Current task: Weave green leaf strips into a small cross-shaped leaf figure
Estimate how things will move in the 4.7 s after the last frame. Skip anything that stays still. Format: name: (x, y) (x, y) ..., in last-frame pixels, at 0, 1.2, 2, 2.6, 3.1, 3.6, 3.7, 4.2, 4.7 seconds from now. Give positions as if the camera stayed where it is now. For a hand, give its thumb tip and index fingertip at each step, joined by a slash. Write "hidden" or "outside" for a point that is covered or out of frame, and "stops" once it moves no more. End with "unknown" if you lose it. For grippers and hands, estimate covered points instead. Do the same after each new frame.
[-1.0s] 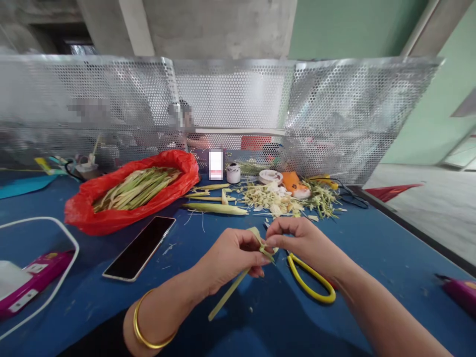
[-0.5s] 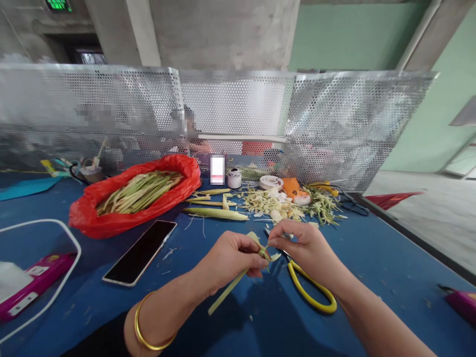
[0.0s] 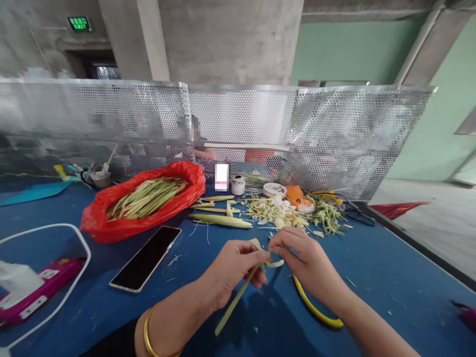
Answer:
woven green leaf strips: (262, 257) (263, 248) (270, 267) (260, 245) (259, 248) (259, 242) (259, 244) (258, 243) (259, 240)
left hand: (274, 252)/(271, 263) (267, 237)/(267, 252) (281, 270)/(278, 282) (268, 244)/(265, 239) (267, 247)/(262, 239) (264, 243)/(261, 242) (265, 244)/(261, 243) (263, 242)/(261, 244) (257, 232)/(259, 239)
right hand: (274, 243)/(275, 257) (278, 238)/(277, 250) (266, 252)/(269, 261) (260, 254)/(264, 271) (260, 259)/(266, 277) (266, 248)/(268, 251) (263, 250)/(265, 258) (268, 253)/(272, 268) (267, 249)/(268, 258)

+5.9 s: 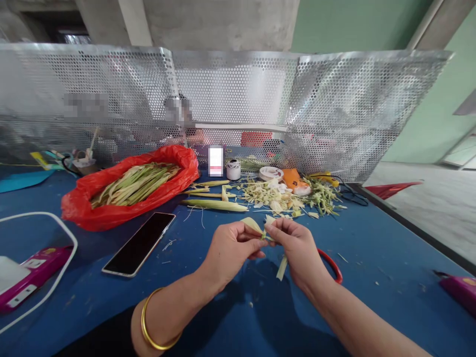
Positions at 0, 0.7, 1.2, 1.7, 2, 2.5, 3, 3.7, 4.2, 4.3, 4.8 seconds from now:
woven green leaf strips: (265, 234) (259, 234) (260, 235) (254, 226) (256, 225) (253, 224) (249, 224) (227, 206) (227, 207) (227, 209) (257, 261)
left hand: (271, 242)/(266, 237) (269, 252)/(270, 249) (272, 255)/(274, 255) (259, 225)/(256, 221) (259, 228)/(256, 223) (257, 226)/(253, 219) (250, 218)/(247, 219) (229, 201)/(227, 202) (227, 197)/(229, 202) (229, 198)/(230, 203) (271, 253)/(268, 273)
right hand: (264, 223)/(273, 234) (259, 233)/(263, 239) (261, 233)/(266, 242) (254, 237)/(258, 248) (255, 239)/(259, 251) (254, 242)/(254, 253) (253, 232)/(256, 245) (253, 234)/(262, 250) (254, 236)/(251, 247) (256, 239)/(251, 246) (236, 217)/(248, 250)

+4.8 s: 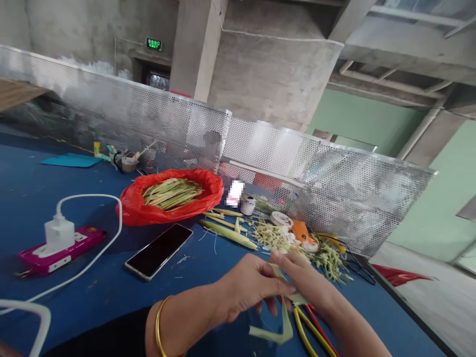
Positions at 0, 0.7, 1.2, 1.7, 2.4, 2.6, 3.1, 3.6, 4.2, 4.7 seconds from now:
woven green leaf strips: (283, 293) (280, 289) (266, 258) (247, 243) (257, 252) (259, 251) (263, 252) (267, 251) (255, 246) (273, 252)
left hand: (298, 287)/(294, 305) (289, 292)/(287, 299) (269, 250)/(264, 259) (256, 230)/(256, 238) (269, 239)/(265, 251) (268, 236)/(267, 247) (273, 241)/(271, 248) (273, 256)/(276, 249) (264, 243)/(261, 238) (279, 264)/(282, 264)
right hand: (269, 247)/(271, 282) (263, 263)/(264, 275) (271, 261)/(266, 264) (252, 277)/(241, 268) (266, 264)/(257, 265) (271, 249)/(270, 253) (270, 245)/(275, 262) (272, 243)/(277, 259) (263, 263)/(248, 264) (277, 248)/(281, 260)

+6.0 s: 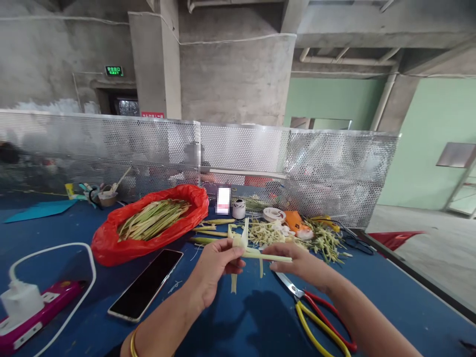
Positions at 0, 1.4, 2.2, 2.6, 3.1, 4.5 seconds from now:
woven green leaf strips: (242, 247) (246, 265) (254, 266) (253, 268) (260, 282) (259, 273)
left hand: (248, 248)/(246, 249) (254, 265)/(246, 264) (259, 270)/(249, 267) (259, 274)/(254, 274) (270, 290)/(263, 280) (268, 279)/(270, 285)
right hand: (269, 264)/(264, 256) (263, 256)/(268, 267) (260, 266)/(265, 273) (258, 264)/(259, 265) (256, 272)/(260, 281) (268, 253)/(263, 241)

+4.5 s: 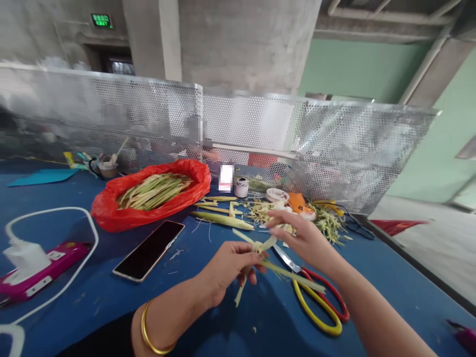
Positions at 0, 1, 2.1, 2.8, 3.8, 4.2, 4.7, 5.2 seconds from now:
woven green leaf strips: (260, 250) (239, 240) (251, 238) (253, 242) (270, 265) (270, 266) (267, 264) (270, 270)
left hand: (268, 256)/(269, 261) (249, 228)/(251, 236) (255, 244)/(257, 239) (262, 246)/(260, 246) (275, 254)/(278, 273) (280, 272)/(278, 284) (276, 261)/(269, 280) (290, 270)/(283, 294)
right hand: (270, 231)/(266, 220) (245, 269)/(248, 274) (267, 250)/(267, 248) (275, 245)/(271, 251) (273, 239)/(278, 253) (268, 244)/(274, 255) (271, 239)/(271, 250) (269, 251)/(266, 256)

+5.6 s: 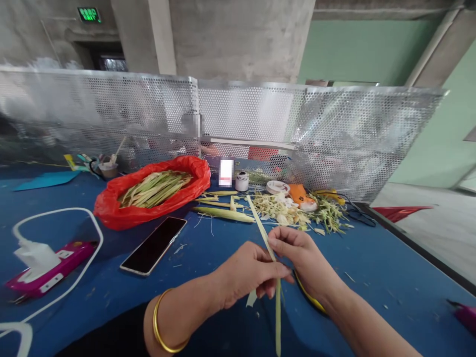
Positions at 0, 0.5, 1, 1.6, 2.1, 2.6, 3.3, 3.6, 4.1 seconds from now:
woven green leaf strips: (274, 261) (260, 243) (253, 238) (252, 234) (266, 246) (256, 229) (254, 229) (253, 227) (255, 233)
left hand: (292, 268)/(295, 287) (267, 228)/(274, 249) (261, 228)/(266, 240) (260, 226)/(263, 243) (272, 245)/(276, 256) (265, 231)/(266, 232) (261, 231)/(261, 225) (258, 228)/(261, 223) (265, 235)/(265, 239)
right hand: (266, 238)/(273, 250) (280, 227)/(281, 242) (266, 245)/(269, 253) (272, 234)/(273, 247) (268, 234)/(271, 248) (275, 230)/(273, 236) (255, 248)/(258, 264) (260, 247)/(263, 262) (267, 241)/(267, 245)

